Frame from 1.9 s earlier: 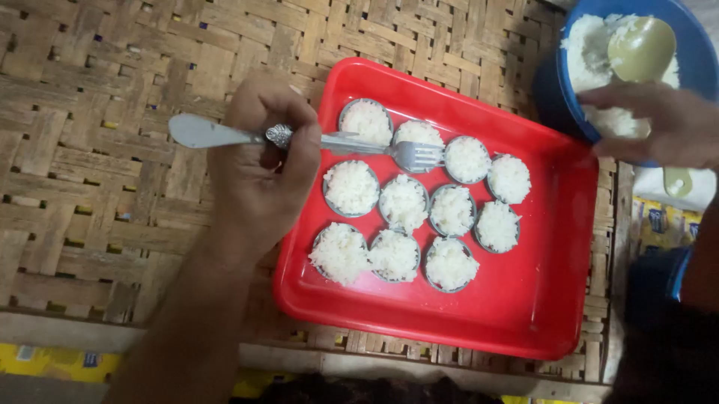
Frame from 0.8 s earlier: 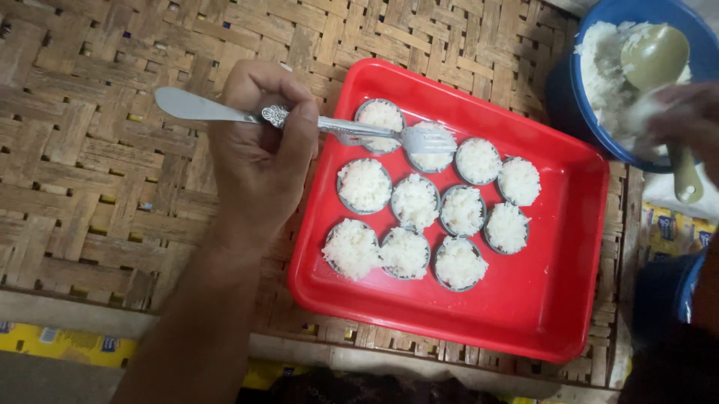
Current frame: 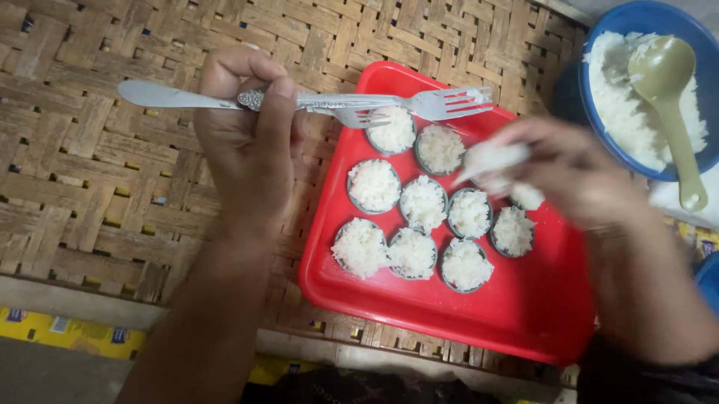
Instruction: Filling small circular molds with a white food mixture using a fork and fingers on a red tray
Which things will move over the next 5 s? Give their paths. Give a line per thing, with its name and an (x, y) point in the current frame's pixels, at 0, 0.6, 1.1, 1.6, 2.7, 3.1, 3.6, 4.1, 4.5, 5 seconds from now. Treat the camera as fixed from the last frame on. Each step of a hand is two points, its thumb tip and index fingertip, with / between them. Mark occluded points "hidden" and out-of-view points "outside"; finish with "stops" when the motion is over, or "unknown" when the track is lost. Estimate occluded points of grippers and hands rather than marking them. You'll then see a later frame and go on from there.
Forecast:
metal fork with ornate handle: (365, 101) (353, 104) (355, 100) (361, 106) (371, 146) (357, 169) (480, 149) (485, 144) (486, 143) (503, 142)
metal fork with plain rounded handle: (236, 103) (223, 109) (226, 105) (235, 109) (273, 132) (322, 153) (230, 117) (330, 155) (321, 153) (333, 161)
pinch of white food mixture: (494, 160) (468, 192) (445, 221) hidden hidden hidden hidden hidden hidden hidden
left hand: (289, 88)/(273, 77) (283, 89)/(263, 82) (281, 85)/(261, 79) (291, 91)/(274, 83) (340, 128)/(326, 116) (358, 180)/(360, 202) (261, 115)/(295, 83) (356, 166)/(368, 155) (341, 168)/(357, 141) (360, 172)/(372, 153)
right hand: (510, 175)/(488, 147) (395, 171)/(390, 160) (461, 232)/(441, 214) (447, 241)/(444, 234) (422, 217)/(454, 204) (450, 187)/(441, 170) (466, 151)/(474, 122) (469, 144)/(478, 133) (464, 141)/(469, 138) (475, 139)/(490, 133)

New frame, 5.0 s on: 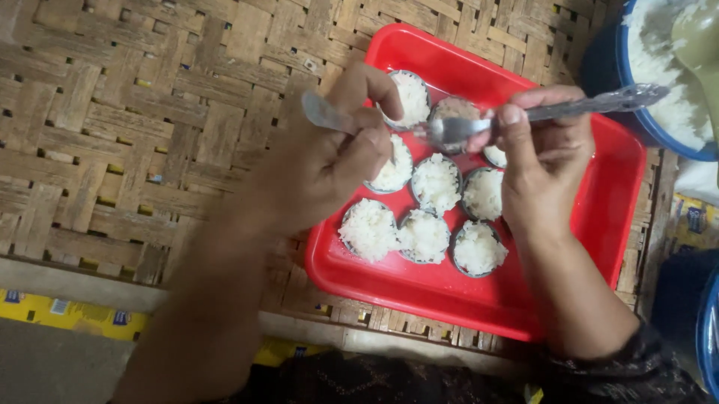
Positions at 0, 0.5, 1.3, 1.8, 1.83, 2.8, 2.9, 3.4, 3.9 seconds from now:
metal fork with ornate handle: (537, 113) (523, 113) (515, 114) (514, 119) (520, 118) (511, 116) (514, 115) (502, 122) (510, 116)
metal fork with plain rounded handle: (351, 127) (345, 123) (346, 124) (341, 123) (343, 124) (329, 116) (320, 110) (310, 104) (340, 115)
left hand: (380, 141)/(396, 119) (372, 135)/(387, 114) (375, 135)/(389, 112) (375, 138)/(388, 113) (376, 138)/(388, 113) (348, 135)/(377, 103) (340, 129)/(366, 96) (335, 121)/(355, 96) (368, 129)/(382, 108)
right hand: (506, 109)/(523, 103) (493, 110)/(508, 104) (486, 110)/(498, 104) (475, 121)/(489, 112) (485, 117)/(500, 108) (485, 115)/(492, 111) (487, 114)/(494, 112) (475, 120)/(481, 113) (478, 116)/(484, 112)

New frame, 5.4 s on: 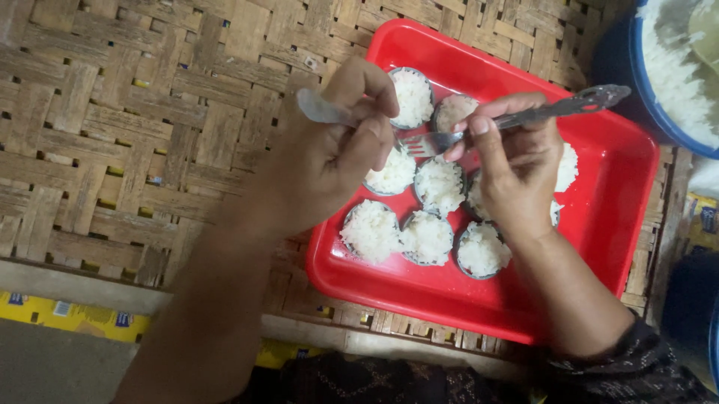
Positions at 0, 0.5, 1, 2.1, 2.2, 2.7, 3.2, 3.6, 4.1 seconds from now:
metal fork with ornate handle: (513, 119) (519, 126) (523, 127) (530, 132) (522, 133) (516, 150) (502, 167) (501, 157) (520, 134)
metal fork with plain rounded handle: (352, 120) (344, 121) (355, 127) (349, 121) (337, 115) (340, 118) (343, 117) (342, 120) (318, 114)
left hand: (380, 130)/(386, 112) (375, 133)/(387, 110) (387, 136)/(393, 122) (378, 133)/(386, 112) (366, 127)/(381, 107) (374, 133)/(385, 112) (373, 131)/(384, 112) (372, 137)/(383, 116) (341, 133)/(365, 113)
right hand: (477, 121)/(490, 113) (475, 125)/(487, 120) (478, 126)/(492, 121) (484, 127)/(498, 119) (473, 134)/(486, 124) (458, 153)/(473, 144) (442, 169)/(455, 168) (451, 159)/(451, 146) (482, 135)/(483, 116)

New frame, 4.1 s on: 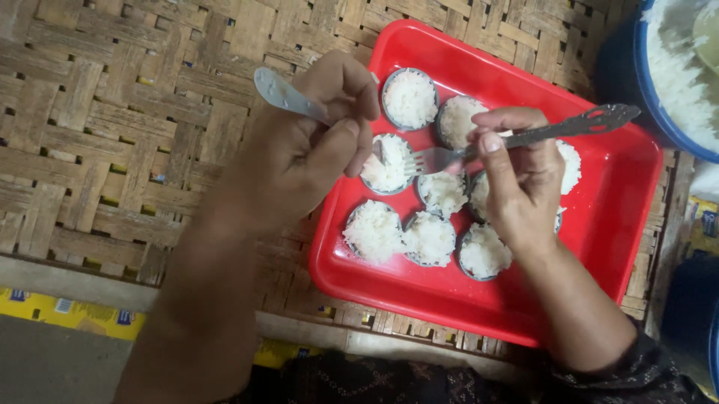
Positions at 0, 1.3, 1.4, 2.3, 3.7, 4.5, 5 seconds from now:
metal fork with ornate handle: (522, 138) (501, 164) (515, 166) (500, 185) (470, 178) (507, 170) (504, 151)
metal fork with plain rounded handle: (324, 116) (314, 103) (315, 102) (298, 87) (300, 91) (299, 91) (310, 97)
left hand: (346, 135)/(370, 115) (338, 123)/(353, 104) (338, 121)/(353, 102) (327, 105)/(339, 90) (327, 109)/(336, 93) (327, 109)/(336, 92) (335, 119)/(347, 100)
right hand: (485, 139)/(486, 121) (455, 165)/(460, 159) (468, 165)/(475, 158) (456, 177)/(460, 170) (429, 178)/(434, 175) (462, 164)/(477, 157) (467, 148)/(470, 138)

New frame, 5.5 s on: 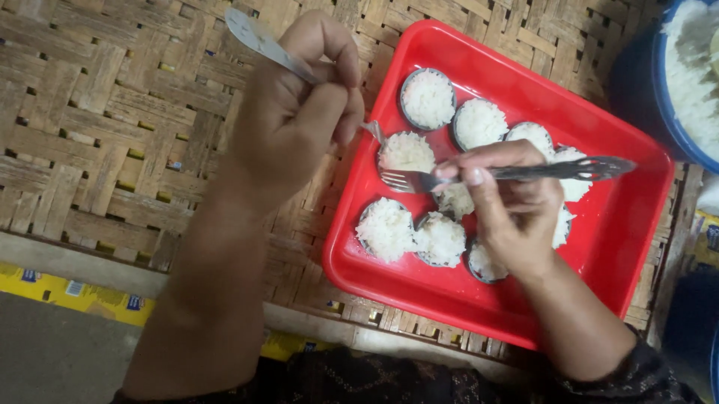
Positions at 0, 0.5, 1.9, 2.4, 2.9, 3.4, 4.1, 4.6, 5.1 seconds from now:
metal fork with ornate handle: (508, 173) (491, 188) (490, 173) (499, 178) (501, 192) (526, 194) (531, 195) (520, 199) (507, 195)
metal fork with plain rounded handle: (311, 79) (340, 96) (381, 213) (339, 213) (347, 229) (310, 231) (323, 242) (295, 234) (286, 221)
left hand: (335, 99)/(352, 79) (368, 122)/(375, 114) (400, 238)/(419, 227) (361, 223)/(373, 218) (370, 236)/(385, 237) (337, 230)/(350, 229) (344, 245)/(357, 248) (323, 236)/(332, 233) (312, 223)/(320, 219)
right hand: (469, 169)/(474, 160) (447, 180)/(446, 175) (448, 185)/(445, 176) (475, 181)/(473, 169) (467, 195)/(468, 186) (486, 193)/(492, 182) (490, 191)/(505, 184) (477, 197)/(488, 189) (473, 195)/(481, 187)

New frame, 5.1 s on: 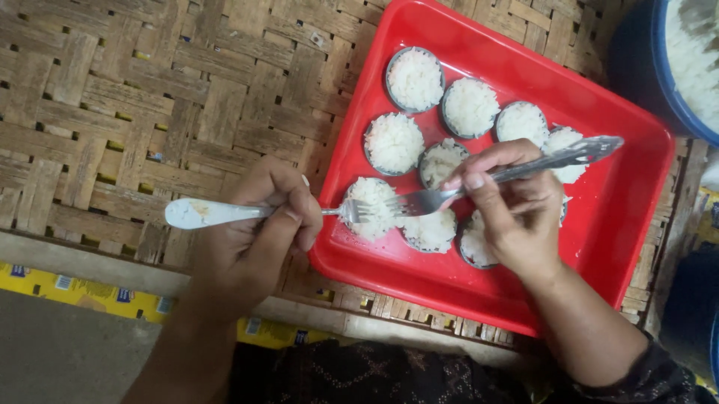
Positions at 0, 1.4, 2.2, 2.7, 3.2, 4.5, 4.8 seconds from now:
metal fork with ornate handle: (506, 176) (514, 177) (493, 156) (513, 144) (509, 169) (500, 157) (524, 161)
metal fork with plain rounded handle: (266, 212) (267, 210) (259, 182) (256, 204) (291, 201) (293, 198) (258, 201)
left hand: (295, 212)/(303, 209) (296, 211)/(300, 205) (286, 185)/(287, 174) (295, 204)/(293, 194) (320, 201)/(327, 194) (317, 199)/(323, 192) (290, 199)/(292, 192)
right hand: (470, 176)/(478, 167) (482, 179)/(494, 170) (450, 164)/(458, 157) (472, 146)/(483, 133) (449, 179)/(465, 162) (462, 159)/(471, 147) (483, 157)/(498, 146)

